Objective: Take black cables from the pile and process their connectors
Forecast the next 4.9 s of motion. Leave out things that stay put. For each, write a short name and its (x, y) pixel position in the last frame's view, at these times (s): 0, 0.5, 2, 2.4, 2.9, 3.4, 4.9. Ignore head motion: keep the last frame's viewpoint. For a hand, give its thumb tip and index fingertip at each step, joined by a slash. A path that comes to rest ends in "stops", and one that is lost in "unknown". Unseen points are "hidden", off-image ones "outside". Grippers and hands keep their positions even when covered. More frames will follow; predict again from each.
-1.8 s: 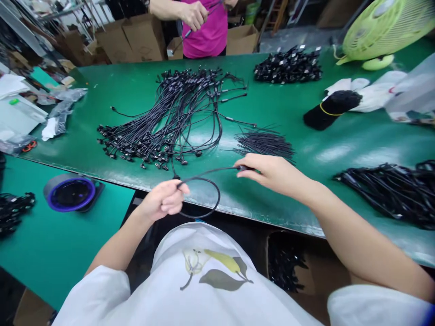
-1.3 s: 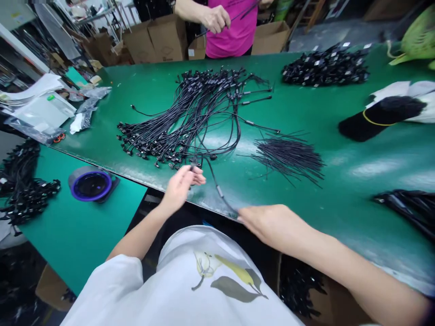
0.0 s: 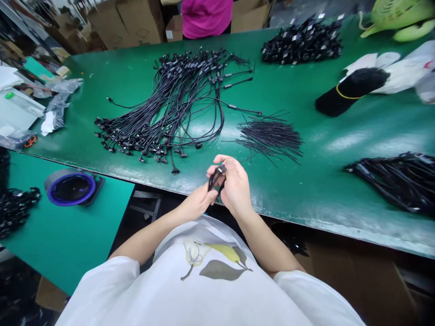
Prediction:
black cable with connectors: (217, 179) (227, 181) (213, 203) (213, 208) (222, 200) (218, 167) hidden
left hand: (219, 188)/(218, 196) (219, 190)/(218, 204) (223, 188)/(225, 208) (225, 198)/(224, 212) (223, 199)/(219, 208) (220, 172)/(220, 177) unknown
right hand: (229, 156)/(217, 163) (251, 140)/(219, 156) (229, 197)/(226, 197) (224, 199)/(229, 198) (226, 197)/(228, 200) (267, 138)/(265, 138) unknown

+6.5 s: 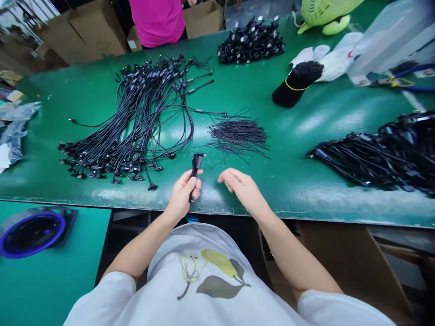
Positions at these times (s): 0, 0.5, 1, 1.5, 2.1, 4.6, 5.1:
black cable with connectors: (195, 172) (256, 164) hidden hidden hidden hidden hidden
black cable with connectors: hidden hidden hidden (174, 147) (181, 133) (211, 85) (222, 167)
left hand: (200, 178)/(203, 173) (200, 188)/(201, 180) (157, 167)/(153, 154) (154, 163)/(157, 162) (152, 161)/(154, 156) (163, 137)/(163, 140) (194, 184)/(205, 190)
right hand: (213, 177)/(213, 183) (252, 157)/(247, 162) outside (181, 151)/(174, 143) (184, 88)/(186, 90) (308, 139)/(318, 136) (246, 145)/(248, 143)

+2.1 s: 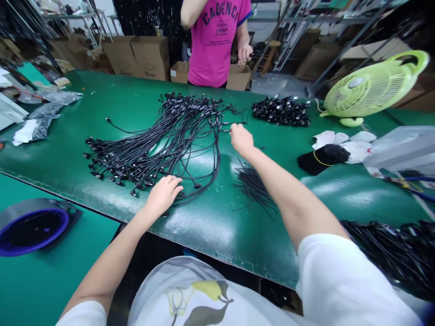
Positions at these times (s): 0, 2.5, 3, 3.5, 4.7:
black cable with connectors: (216, 168) (272, 145) (277, 228) (236, 193) (229, 220)
left hand: (183, 186)/(184, 181) (218, 175)/(211, 175) (254, 242)/(255, 247) (225, 196)/(229, 197) (210, 216)/(218, 221)
right hand: (229, 129)/(230, 131) (349, 221)/(358, 220) (306, 216)/(300, 209) (272, 246)/(266, 244) (268, 228)/(257, 221)

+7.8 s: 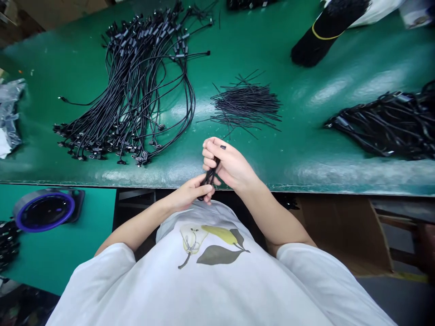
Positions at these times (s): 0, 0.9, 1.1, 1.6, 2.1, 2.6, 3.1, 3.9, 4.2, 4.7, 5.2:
black cable with connectors: (211, 174) (180, 149) (183, 153) (201, 160) (202, 164) (209, 156) (246, 174) (210, 132) (212, 115) (175, 168) (188, 180)
left hand: (217, 188)/(219, 188) (179, 147)/(188, 154) (185, 152)/(190, 160) (198, 162)/(208, 168) (202, 162)/(213, 168) (192, 163)/(196, 157) (211, 204)/(214, 207) (138, 159)/(148, 166) (144, 180)/(155, 183) (143, 168)/(152, 158) (173, 197)/(176, 210)
right hand: (204, 143)/(206, 149) (186, 175)/(180, 174) (193, 167)/(192, 158) (212, 144)/(200, 129) (213, 150)/(205, 135) (229, 156)/(223, 158) (286, 111)/(266, 133) unknown

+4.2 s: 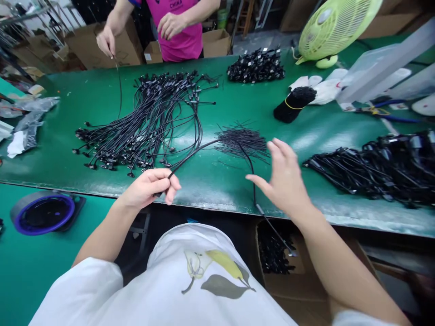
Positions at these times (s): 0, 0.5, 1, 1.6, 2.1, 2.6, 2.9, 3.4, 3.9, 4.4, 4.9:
black cable with connectors: (228, 142) (188, 181) (197, 193) (187, 160) (205, 181) (199, 185) (203, 193) (210, 198) (207, 182) (183, 166) (218, 185)
left hand: (172, 182)/(176, 188) (166, 175)/(173, 169) (185, 204)/(184, 220) (174, 171)/(183, 172) (195, 185)/(197, 199) (197, 188)/(201, 198) (208, 200)/(207, 207) (212, 192)/(215, 204) (210, 185)/(208, 190) (190, 166)/(191, 172) (216, 186)/(217, 196)
right hand: (247, 173)/(259, 149) (220, 199)/(221, 203) (239, 176)/(236, 173) (223, 191)/(225, 194) (207, 177)/(203, 180) (207, 173)/(205, 186) (206, 170)/(200, 179) (210, 156)/(208, 165) (212, 164)/(207, 164) (196, 181)/(192, 183) (219, 150)/(214, 153)

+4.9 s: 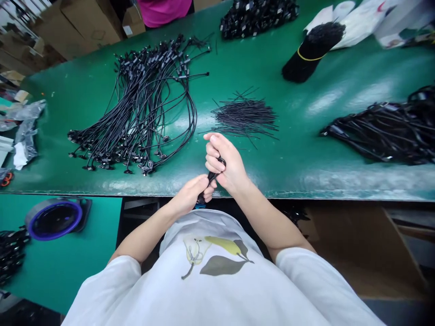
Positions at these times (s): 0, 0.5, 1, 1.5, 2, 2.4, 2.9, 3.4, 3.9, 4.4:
black cable with connectors: (213, 176) (209, 186) (213, 175) (209, 164) (213, 167) (206, 176) (208, 170) (200, 165) (195, 188) (197, 163)
black twist tie: hidden hidden hidden (252, 146) (222, 166) (196, 183) (201, 176) (201, 166) (197, 187) (198, 169)
left hand: (210, 178)/(214, 187) (211, 184)/(209, 193) (207, 178)/(207, 186) (209, 167)/(214, 168) (204, 177)/(212, 169) (205, 184)/(210, 176) (205, 182)/(207, 167) (192, 176)/(206, 185) (176, 166)/(189, 188) (198, 173)/(203, 163)
right hand: (208, 136)/(204, 139) (214, 185)/(213, 184) (226, 166)/(226, 167) (248, 149)/(249, 150) (206, 185)/(202, 182) (203, 192)/(197, 194) (209, 180)/(210, 182) (202, 165)/(208, 175) (202, 186)/(208, 193) (195, 168)/(204, 180)

